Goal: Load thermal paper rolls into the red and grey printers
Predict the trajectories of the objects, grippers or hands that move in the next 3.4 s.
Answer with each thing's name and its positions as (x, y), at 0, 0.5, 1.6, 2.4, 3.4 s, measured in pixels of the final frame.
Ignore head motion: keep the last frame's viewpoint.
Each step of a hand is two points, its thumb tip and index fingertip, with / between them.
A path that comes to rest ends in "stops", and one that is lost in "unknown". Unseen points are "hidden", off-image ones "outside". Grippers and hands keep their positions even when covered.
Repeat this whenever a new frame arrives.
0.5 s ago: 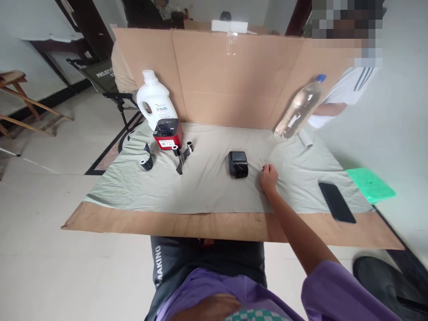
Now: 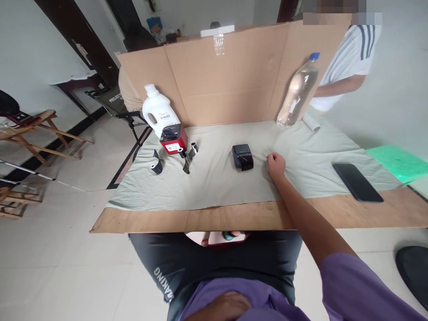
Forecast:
small grey printer: (242, 157) (242, 157) (231, 165) stops
right hand: (271, 156)/(268, 160) (267, 158)/(266, 160) (238, 153)/(235, 153) (242, 152)/(242, 148) (247, 154)/(246, 151)

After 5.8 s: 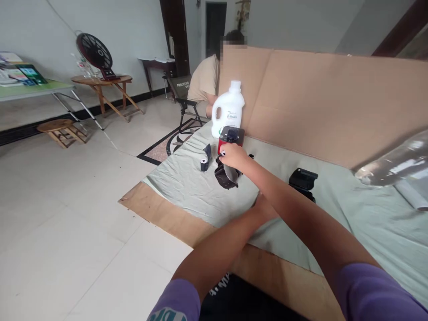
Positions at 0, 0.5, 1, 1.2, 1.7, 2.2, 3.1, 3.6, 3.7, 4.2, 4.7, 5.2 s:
small grey printer: (302, 185) (302, 185) (302, 185) (302, 185) (302, 185) (302, 185) (302, 185) (302, 185) (302, 185) (302, 185) (304, 200) (299, 204)
slim black paper roll: hidden (234, 158) (236, 156) (250, 148) (298, 153) (301, 159) (324, 168) (305, 196) (305, 196) (303, 195) (305, 198) hidden
right hand: (222, 160)/(221, 156) (231, 151)/(233, 155) (238, 158)/(236, 155) (254, 155)/(256, 149) (305, 161)/(296, 159) (302, 166)/(291, 160) (327, 172)/(320, 168) (310, 192)/(304, 189) (310, 191)/(303, 188) (307, 193)/(303, 190) (315, 192)/(312, 188) (302, 196)/(302, 188)

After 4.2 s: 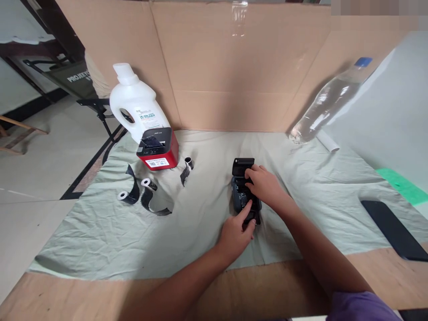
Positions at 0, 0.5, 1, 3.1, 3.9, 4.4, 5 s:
small grey printer: (245, 191) (245, 195) (245, 196) hidden (322, 159) stops
red printer with black top: (158, 149) (158, 149) (158, 149) (160, 147) (209, 140) (238, 175) (237, 176)
left hand: (254, 221)/(252, 202) (256, 224)/(262, 219) (257, 225)/(263, 219) unknown
right hand: (250, 181)/(246, 179) (252, 183)/(249, 180) (246, 186)/(246, 176) (160, 166)/(170, 150) (212, 166)/(231, 132) (242, 191)/(255, 167) (247, 191)/(256, 169)

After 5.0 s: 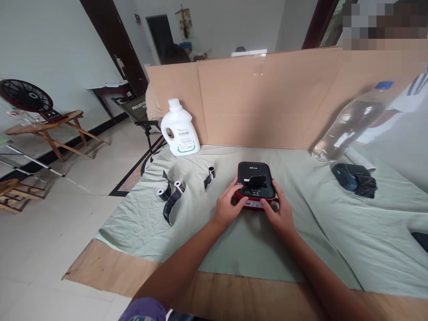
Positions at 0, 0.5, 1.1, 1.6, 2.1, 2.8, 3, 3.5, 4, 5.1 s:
white paper roll with dark tail: hidden hidden hidden (251, 175) (215, 164) (196, 172) stops
thick black paper roll: (163, 193) (163, 193) (163, 193) (163, 193) (163, 193) (163, 193) (161, 193) (187, 170) (255, 175) (255, 182)
left hand: (245, 197)/(244, 187) (238, 191)/(242, 187) (236, 192)/(242, 186) (234, 191)/(242, 185) (232, 191)/(241, 185) unknown
right hand: (263, 199)/(272, 180) (274, 182)/(275, 166) (261, 181)/(253, 184) (252, 180)/(249, 180) (217, 170)/(209, 161) (168, 183)/(159, 182) (163, 193)/(159, 194) (190, 173)/(193, 165) (260, 178)/(263, 174) (259, 176)/(257, 171)

